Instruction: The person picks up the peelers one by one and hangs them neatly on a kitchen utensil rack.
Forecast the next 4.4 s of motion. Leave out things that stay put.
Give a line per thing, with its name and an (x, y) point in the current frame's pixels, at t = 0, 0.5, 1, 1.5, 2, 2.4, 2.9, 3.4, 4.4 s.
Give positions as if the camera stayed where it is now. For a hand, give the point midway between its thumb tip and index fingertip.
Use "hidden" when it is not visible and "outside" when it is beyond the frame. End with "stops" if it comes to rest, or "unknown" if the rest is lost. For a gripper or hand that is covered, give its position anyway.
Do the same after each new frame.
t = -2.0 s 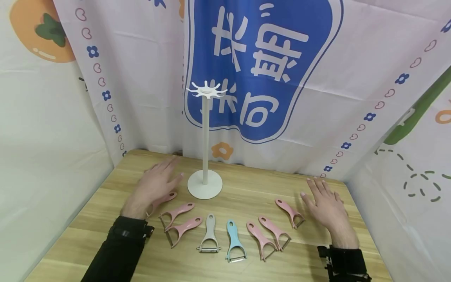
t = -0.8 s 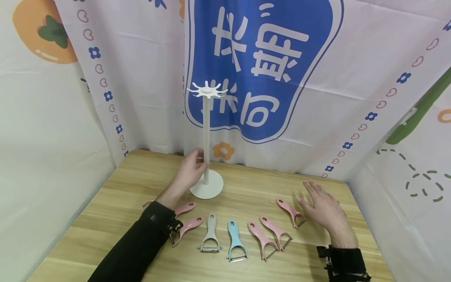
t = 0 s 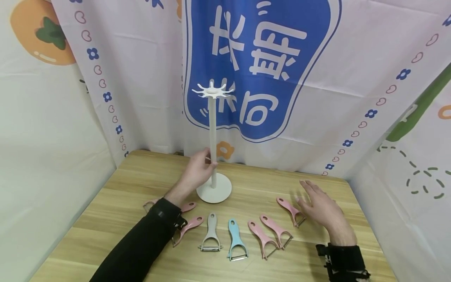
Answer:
white utensil rack: (214, 142) (227, 148) (232, 151) stops
pink peeler: (291, 210) (291, 210) (290, 208) (291, 203) (290, 197) (290, 193) (289, 187) (288, 184) (282, 168)
left hand: (211, 160) (223, 165) (226, 167) stops
right hand: (293, 190) (287, 194) (281, 204) (282, 199) (282, 194) (282, 192) (281, 186) (279, 183) (275, 166)

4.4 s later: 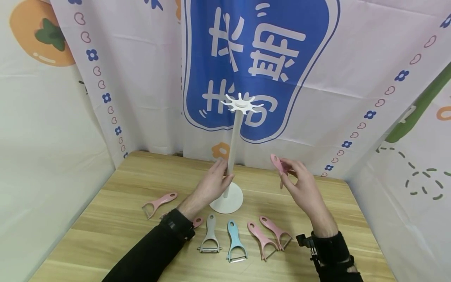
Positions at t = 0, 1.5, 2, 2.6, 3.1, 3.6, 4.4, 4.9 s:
pink peeler: (281, 169) (271, 132) (267, 121) (260, 114) (253, 117) (251, 119) stops
right hand: (274, 167) (265, 129) (260, 118) (252, 111) (246, 116) (243, 118) (246, 123) (258, 136)

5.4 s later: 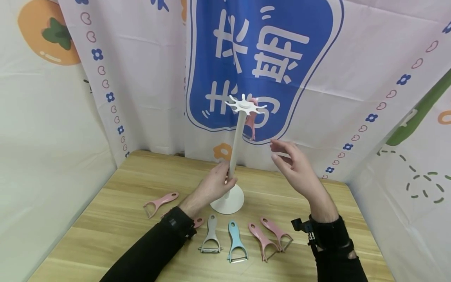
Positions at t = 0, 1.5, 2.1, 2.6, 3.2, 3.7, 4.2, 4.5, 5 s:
pink peeler: (278, 231) (278, 231) (278, 231) (275, 229) (274, 226) (275, 217) (277, 204) (275, 195) (276, 177)
right hand: (266, 149) (256, 198) (258, 214) (264, 224) (266, 227) (264, 216) (264, 199) (263, 191) (266, 173)

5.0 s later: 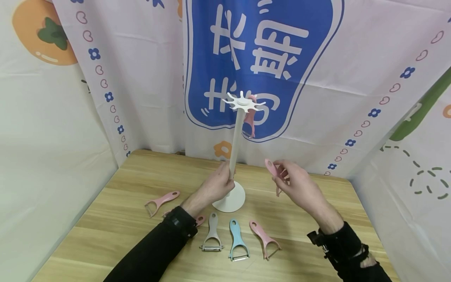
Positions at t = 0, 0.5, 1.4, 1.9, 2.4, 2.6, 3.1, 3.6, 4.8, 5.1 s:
pink peeler: (276, 175) (278, 163) (279, 144) (278, 131) (274, 122) (272, 120) (267, 118) (261, 120) stops
right hand: (266, 172) (270, 158) (272, 140) (271, 128) (267, 118) (265, 116) (260, 114) (254, 118) (255, 125) (258, 132)

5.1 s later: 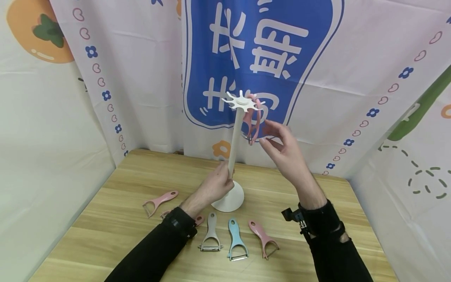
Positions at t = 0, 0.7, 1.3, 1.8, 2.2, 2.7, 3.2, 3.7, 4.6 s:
pink peeler: (263, 237) (263, 237) (263, 237) (263, 237) (263, 237) (263, 237) (260, 234) (261, 232) (261, 226)
right hand: (257, 131) (255, 156) (248, 175) (243, 190) (243, 202) (243, 217) (247, 229) (251, 232) (250, 225)

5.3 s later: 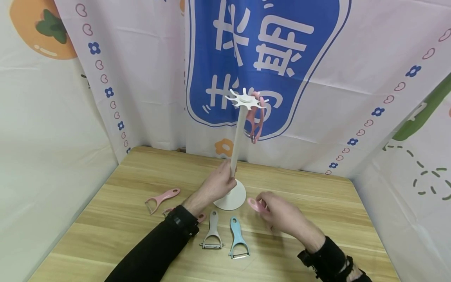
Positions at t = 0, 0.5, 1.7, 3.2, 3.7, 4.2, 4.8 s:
pink peeler: (262, 210) (262, 202) (265, 180) (275, 151) (277, 141) (273, 131) (268, 122)
right hand: (250, 207) (251, 198) (256, 175) (268, 148) (269, 138) (267, 129) (261, 119)

